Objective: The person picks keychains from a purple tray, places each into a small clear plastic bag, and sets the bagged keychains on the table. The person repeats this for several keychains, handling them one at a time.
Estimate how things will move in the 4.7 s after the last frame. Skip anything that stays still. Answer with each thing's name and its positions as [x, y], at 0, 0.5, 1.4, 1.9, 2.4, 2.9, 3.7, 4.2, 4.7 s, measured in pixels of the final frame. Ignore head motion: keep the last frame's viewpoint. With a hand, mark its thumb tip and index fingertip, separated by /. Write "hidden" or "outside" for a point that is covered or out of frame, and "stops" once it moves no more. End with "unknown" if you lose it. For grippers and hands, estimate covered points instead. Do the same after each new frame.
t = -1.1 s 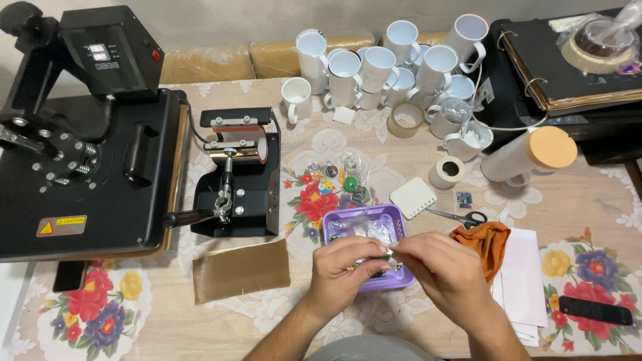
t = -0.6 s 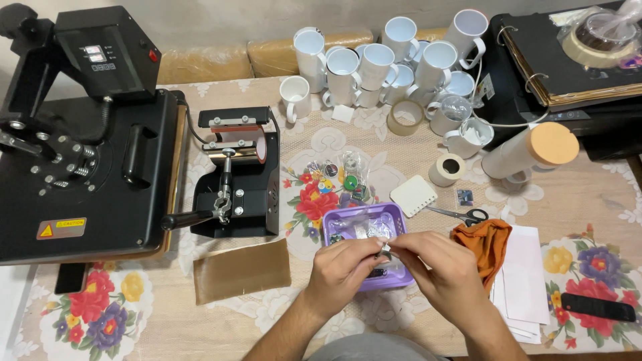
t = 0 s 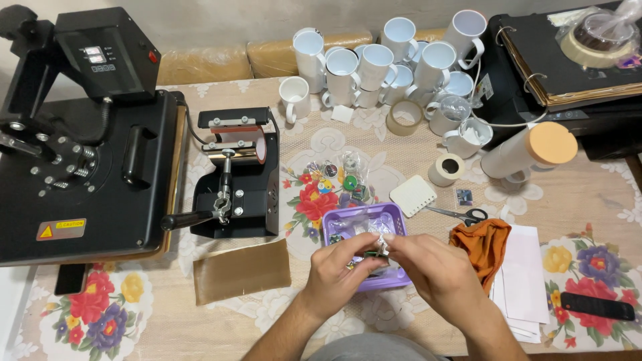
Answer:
green keychain in a clear bag: [376, 255] [379, 259] [376, 257] [373, 245] [380, 225] [361, 181] stops
small clear plastic bag: hidden hidden hidden hidden hidden hidden [351, 225] [352, 231] [360, 236]
left hand: [384, 261]/[375, 235] [384, 267]/[369, 222] [384, 254]/[381, 238] [382, 252]/[374, 223] [390, 248]/[382, 215] [360, 172]/[362, 166] [317, 242]/[319, 233] [338, 238]/[317, 214] [349, 222]/[351, 218]
right hand: [396, 258]/[389, 238] [401, 252]/[393, 245] [390, 245]/[384, 236] [395, 239]/[392, 237] [397, 218]/[388, 221] [417, 225]/[417, 212] [356, 226]/[365, 217] [363, 222]/[365, 218] [369, 236]/[374, 218]

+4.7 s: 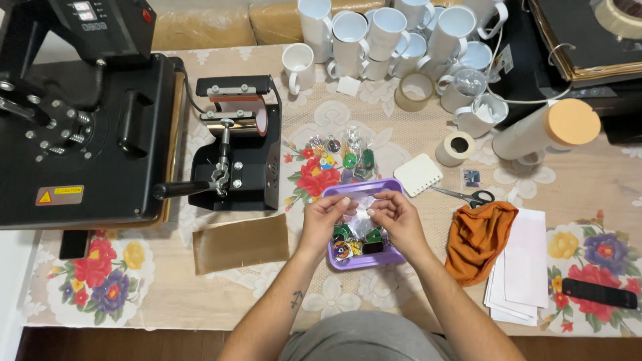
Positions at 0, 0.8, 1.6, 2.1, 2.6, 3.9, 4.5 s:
small clear plastic bag: [359, 214] [342, 206] [346, 203] [359, 215] hidden [360, 219] [358, 211]
dark oblong keychain with metal ring: [337, 226] [337, 235] [390, 213] [417, 200] [399, 207] [366, 206] [392, 202]
left hand: [348, 199]/[350, 195] [330, 199]/[336, 194] [330, 197]/[335, 192] [354, 209]/[354, 203] [382, 239]/[381, 241] [356, 206]/[355, 202] [351, 205]/[347, 200]
right hand: [368, 214]/[375, 195] [339, 240]/[340, 230] [399, 203]/[396, 212] [423, 188]/[417, 181] [404, 196]/[396, 197] [376, 211]/[376, 201] [411, 199]/[405, 190]

